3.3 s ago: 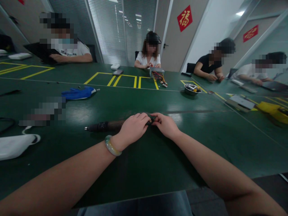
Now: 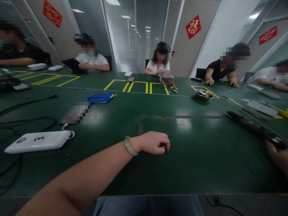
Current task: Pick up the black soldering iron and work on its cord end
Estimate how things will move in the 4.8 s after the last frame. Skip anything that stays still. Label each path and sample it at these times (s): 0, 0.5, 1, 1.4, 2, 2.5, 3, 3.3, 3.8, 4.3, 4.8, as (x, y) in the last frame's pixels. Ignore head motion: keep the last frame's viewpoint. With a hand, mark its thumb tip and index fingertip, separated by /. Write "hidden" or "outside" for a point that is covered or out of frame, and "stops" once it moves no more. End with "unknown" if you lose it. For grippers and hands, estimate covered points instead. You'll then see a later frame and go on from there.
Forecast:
black soldering iron with cord: hidden hidden (225, 118) (169, 113) (142, 121) (142, 125) (143, 127) (140, 125) stops
left hand: (164, 150)/(167, 152) (164, 150)/(169, 152) (167, 149)/(171, 151) (166, 149)/(171, 151) (160, 123)/(161, 114) (166, 131)/(165, 121) (167, 132)/(168, 129) (164, 130)/(166, 127) stops

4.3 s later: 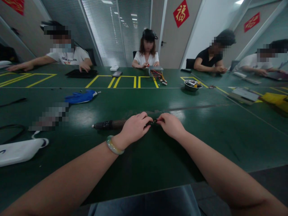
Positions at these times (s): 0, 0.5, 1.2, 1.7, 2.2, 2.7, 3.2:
right hand: (159, 122)/(159, 122) (158, 124)/(158, 124) (157, 123)/(158, 124) (157, 124)/(157, 126) (157, 124)/(158, 125) (157, 123)/(157, 124) (157, 122)/(155, 116)

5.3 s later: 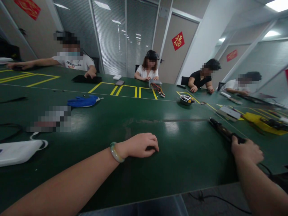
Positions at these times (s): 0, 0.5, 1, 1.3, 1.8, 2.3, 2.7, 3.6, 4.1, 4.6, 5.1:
black soldering iron with cord: (225, 131) (225, 131) (224, 131) (205, 123) (133, 119) (125, 128) (127, 127) stops
left hand: (154, 152)/(159, 152) (154, 153)/(159, 152) (155, 153)/(160, 152) (158, 152)/(162, 151) (155, 144)/(159, 144) (145, 129)/(150, 124) (148, 131)/(150, 127) stops
right hand: (236, 136)/(248, 140) (233, 136)/(244, 142) (240, 137)/(243, 142) (217, 126)/(219, 130) (144, 118)/(145, 117) (154, 139)/(156, 135) (162, 138)/(164, 136) (155, 131)/(156, 130) stops

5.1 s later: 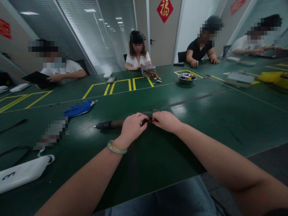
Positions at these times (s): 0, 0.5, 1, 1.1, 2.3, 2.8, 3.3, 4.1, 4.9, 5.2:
black soldering iron with cord: (122, 123) (122, 123) (122, 123) (122, 123) hidden hidden (236, 101) (162, 99) (130, 120) (129, 121)
left hand: (147, 123)/(148, 120) (146, 123)/(148, 120) (146, 122)/(148, 118) (147, 124)/(149, 121) (152, 142)/(153, 143) (152, 142)/(154, 143) (153, 142)/(154, 143) (154, 141)/(155, 142) (148, 121)/(146, 110) (148, 122)/(147, 112)
right hand: (154, 122)/(155, 121) (153, 121)/(154, 120) (151, 119)/(150, 118) (151, 119)/(151, 118) unknown

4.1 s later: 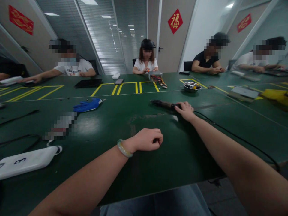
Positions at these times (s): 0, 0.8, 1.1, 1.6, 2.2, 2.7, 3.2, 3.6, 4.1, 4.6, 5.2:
black soldering iron with cord: (167, 105) (136, 121) (136, 122) (134, 122) (133, 124) (129, 124) stops
left hand: (158, 144)/(159, 145) (154, 124)/(152, 114) (153, 125)/(153, 115) (151, 124)/(152, 116) (150, 127)/(151, 119) (151, 126)/(150, 122) (152, 127)/(153, 123) stops
right hand: (176, 107)/(177, 104) (174, 127)/(175, 125) (169, 126)/(169, 126) (166, 121)/(167, 121) (162, 128)/(162, 128) (163, 132)/(165, 131) (165, 130)/(165, 130) (164, 129)/(165, 129) (161, 125)/(161, 125) (158, 126)/(160, 125) (158, 126)/(158, 125)

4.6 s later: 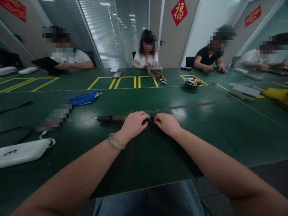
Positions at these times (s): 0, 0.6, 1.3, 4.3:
black soldering iron with cord: (123, 119) (123, 119) (123, 119) (247, 115)
left hand: (147, 122)/(149, 120) (148, 121)/(149, 120) (148, 122)/(149, 120) (152, 138)/(158, 139)
right hand: (155, 122)/(156, 121) (154, 122)/(155, 121) (153, 119)/(150, 117) (256, 119)/(271, 123)

